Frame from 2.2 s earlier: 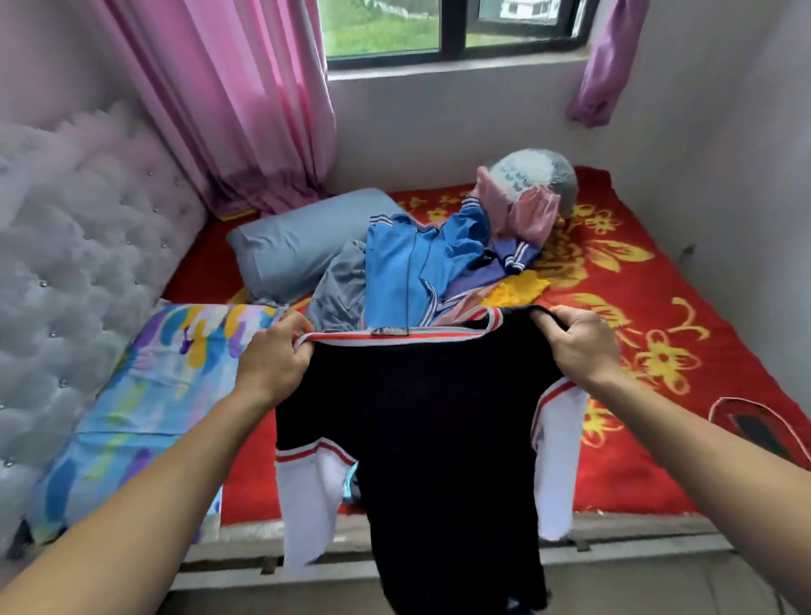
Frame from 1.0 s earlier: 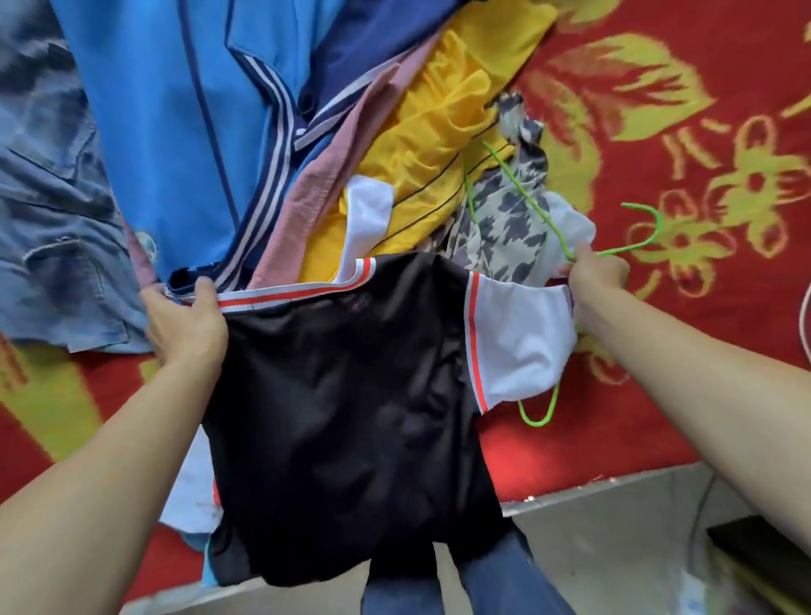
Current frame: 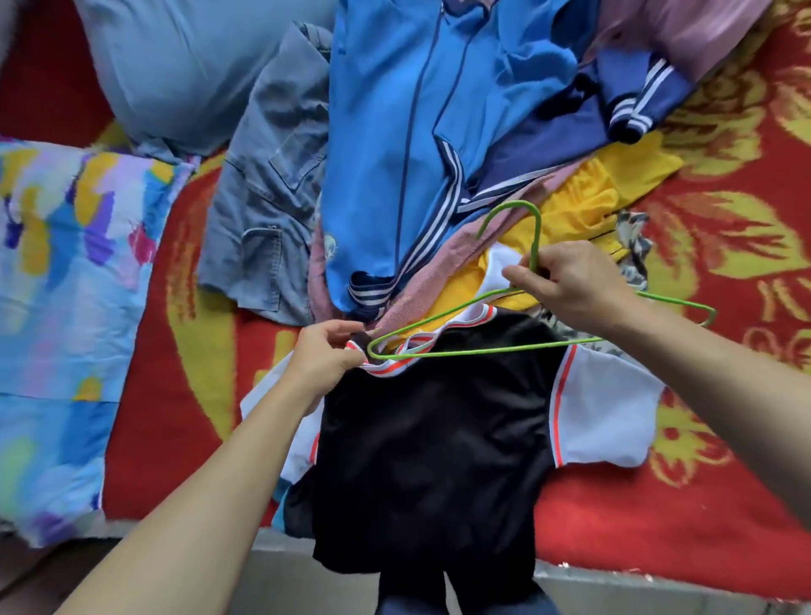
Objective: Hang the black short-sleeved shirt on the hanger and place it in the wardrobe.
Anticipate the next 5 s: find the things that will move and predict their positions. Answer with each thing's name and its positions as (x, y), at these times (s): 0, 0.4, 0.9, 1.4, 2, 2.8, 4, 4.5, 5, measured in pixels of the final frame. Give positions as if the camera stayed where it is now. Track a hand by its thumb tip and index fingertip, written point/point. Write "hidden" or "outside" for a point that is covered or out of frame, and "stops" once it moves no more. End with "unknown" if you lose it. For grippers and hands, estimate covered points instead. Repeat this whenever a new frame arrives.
black short-sleeved shirt: (431, 450) (439, 448) (434, 457) (424, 465) (415, 470) (420, 473) (418, 560) outside hidden
green wire hanger: (532, 304) (560, 313) (494, 330) (407, 346) (365, 366) (390, 367) outside hidden hidden
left hand: (365, 361)/(365, 332) (356, 391)/(352, 364) (351, 341)/(354, 353) (363, 314)/(350, 352) (355, 342)/(333, 378) (390, 354)/(373, 374) outside unknown
right hand: (502, 264)/(532, 281) (539, 270)/(552, 291) (456, 304)/(494, 318) (395, 328)/(397, 340) (447, 321)/(456, 333) (477, 344)/(476, 358) unknown

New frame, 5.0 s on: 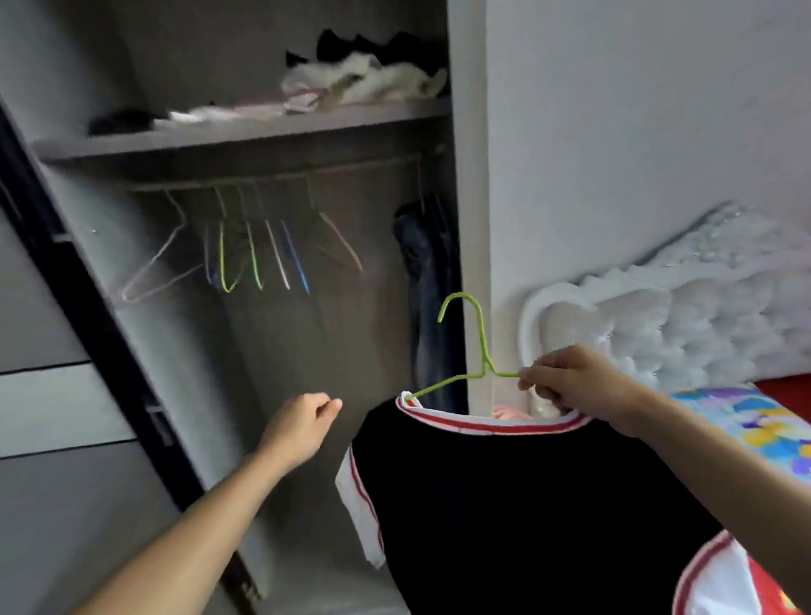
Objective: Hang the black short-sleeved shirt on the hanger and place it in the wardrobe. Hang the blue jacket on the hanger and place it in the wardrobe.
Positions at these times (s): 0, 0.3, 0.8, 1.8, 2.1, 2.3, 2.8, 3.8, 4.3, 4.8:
black short-sleeved shirt: (532, 526) (425, 451) (403, 328) (402, 313) (402, 313) (402, 313) (402, 313) hidden hidden hidden
green wire hanger: (484, 374) (401, 307) (369, 202) (384, 195) (384, 195) (384, 195) (384, 195) hidden hidden hidden
pink wire hanger: (340, 238) (340, 238) (340, 238) (333, 239) (328, 238) (336, 219) (394, 283) outside hidden outside
left hand: (337, 400)/(318, 426) (267, 368)/(245, 390) (276, 268)/(265, 282) (277, 233)/(274, 240) (251, 240)/(252, 248) (247, 233)/(252, 241) (335, 260)/(331, 269) outside outside outside
right hand: (522, 377)/(527, 397) (421, 318)/(418, 327) (383, 209)/(373, 209) (329, 218)/(337, 227) (331, 218)/(327, 223) (337, 198)/(333, 205) (411, 268)/(407, 276) unknown

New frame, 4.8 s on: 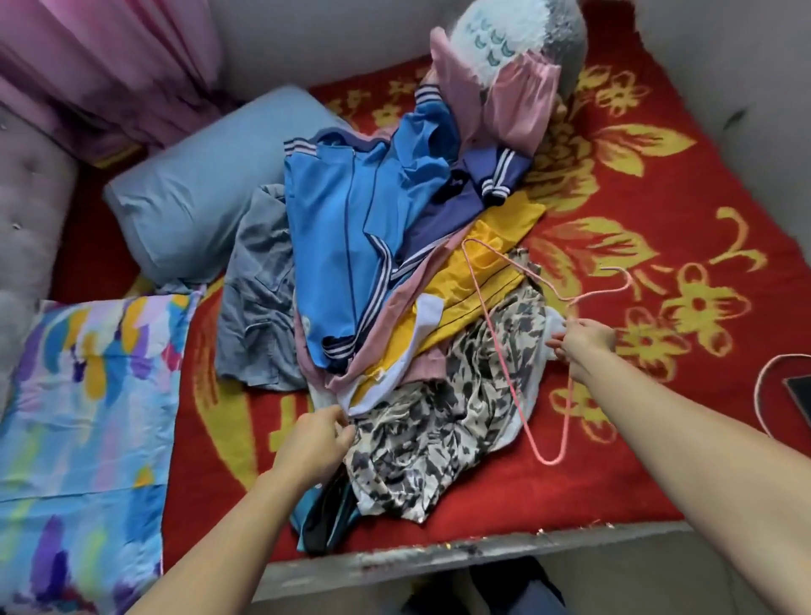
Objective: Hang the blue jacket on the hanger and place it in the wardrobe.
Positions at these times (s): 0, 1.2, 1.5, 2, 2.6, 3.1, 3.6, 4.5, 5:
pink wire hanger: (539, 342) (523, 352) stops
blue jacket: (374, 228) (367, 251) (347, 269) (289, 279) outside (366, 578) (374, 521) (386, 478) outside
left hand: (354, 422)/(349, 429) (316, 387)/(326, 373) (270, 396)/(266, 402) outside unknown
right hand: (575, 326)/(564, 325) (403, 329)/(399, 308) (442, 286)/(444, 272) outside/(379, 51) unknown

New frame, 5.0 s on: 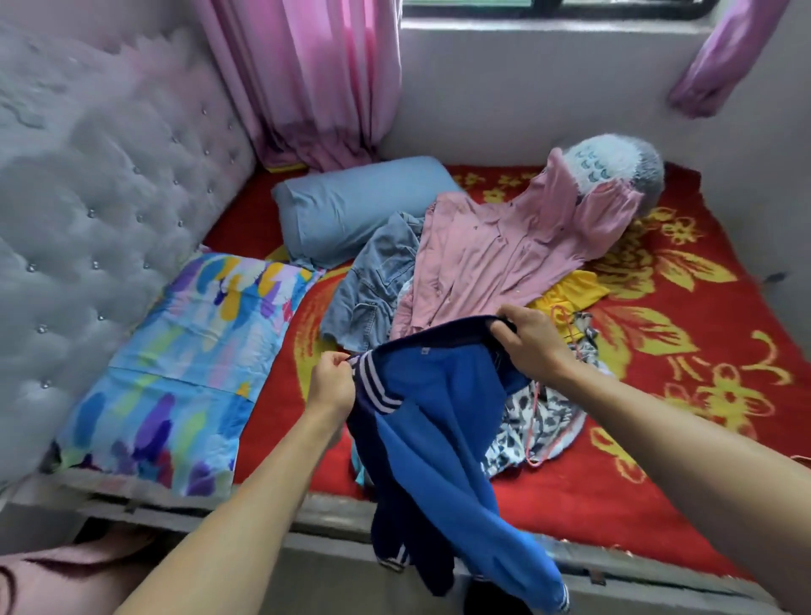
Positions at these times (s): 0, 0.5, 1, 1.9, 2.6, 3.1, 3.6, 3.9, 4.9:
pink wire hanger: (555, 418) (555, 418) (555, 418) (569, 382) (574, 327) (514, 349) (494, 350) (474, 366) (437, 353)
blue jacket: (437, 437) (412, 583) (447, 496) (493, 405) (484, 400) (482, 384) (473, 381) (463, 381) (448, 388)
left hand: (347, 360)/(355, 363) (279, 427)/(294, 401) (365, 370)/(356, 356) (468, 337)/(448, 326) (450, 323)/(446, 327) (440, 299)/(440, 303) (421, 296)/(420, 302) (414, 301)/(415, 307) (412, 321)/(396, 327)
right hand: (492, 321)/(505, 335) (636, 384)/(624, 378) (612, 374)/(607, 372) (580, 398)/(584, 398) (591, 296)/(579, 309) (498, 304)/(506, 317) (476, 299)/(485, 309) (453, 317)/(455, 322) (455, 305)/(458, 305)

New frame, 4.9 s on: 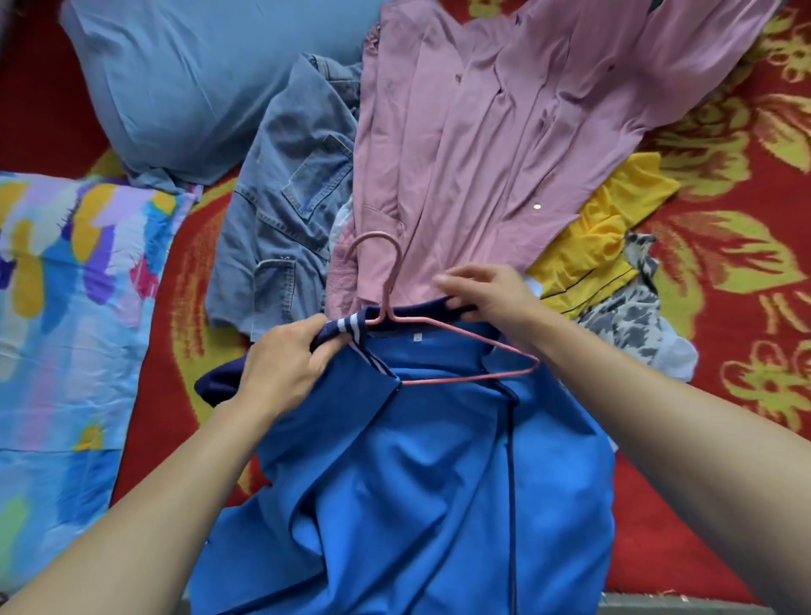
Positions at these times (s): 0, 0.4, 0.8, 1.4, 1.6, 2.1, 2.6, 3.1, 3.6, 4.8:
pink wire hanger: (405, 345) (401, 348) (431, 329) (395, 349) (416, 355) (448, 345) hidden hidden hidden hidden
blue jacket: (431, 476) (430, 477) (431, 479) (420, 483) (431, 489) (434, 480) (413, 504) outside hidden hidden
left hand: (348, 332)/(317, 349) (338, 338)/(300, 368) (389, 316)/(349, 345) (334, 335)/(306, 373) (355, 344)/(326, 383) (367, 355)/(360, 330) unknown
right hand: (433, 287)/(439, 286) (545, 321)/(539, 302) (518, 384)/(547, 397) (472, 328)/(477, 319) (430, 341)/(442, 339) (477, 321)/(468, 309) unknown

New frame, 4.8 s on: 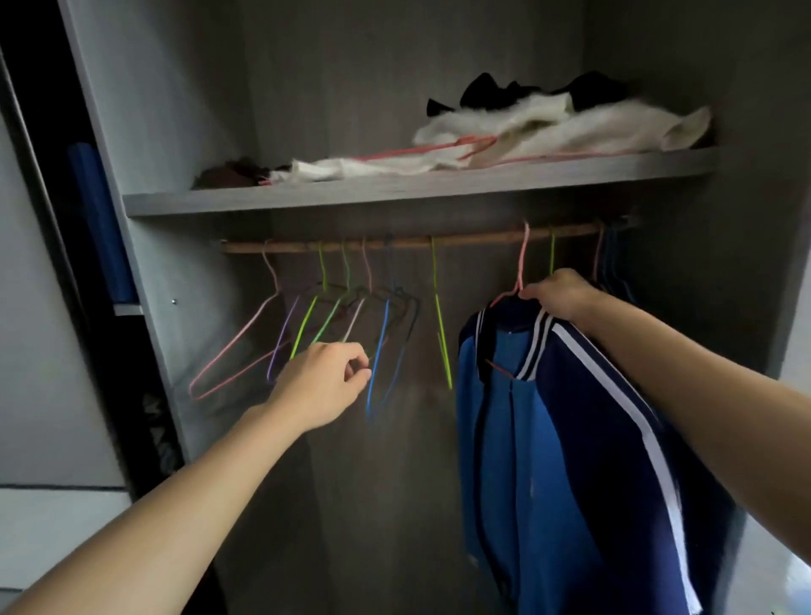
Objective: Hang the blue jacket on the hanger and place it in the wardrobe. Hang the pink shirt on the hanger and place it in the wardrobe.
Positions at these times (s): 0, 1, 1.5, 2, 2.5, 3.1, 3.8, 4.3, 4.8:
pink wire hanger: (517, 298) (526, 281) (526, 281) (526, 281) hidden hidden hidden hidden hidden
blue jacket: (558, 457) (535, 456) (535, 456) (535, 456) hidden hidden hidden hidden hidden
green wire hanger: (441, 330) (431, 320) (474, 337) outside hidden hidden hidden hidden hidden
left hand: (371, 367)/(368, 367) (389, 334)/(383, 334) (404, 343)/(401, 343) outside unknown
right hand: (522, 296)/(526, 303) (425, 312)/(446, 319) (498, 314)/(499, 318) outside unknown

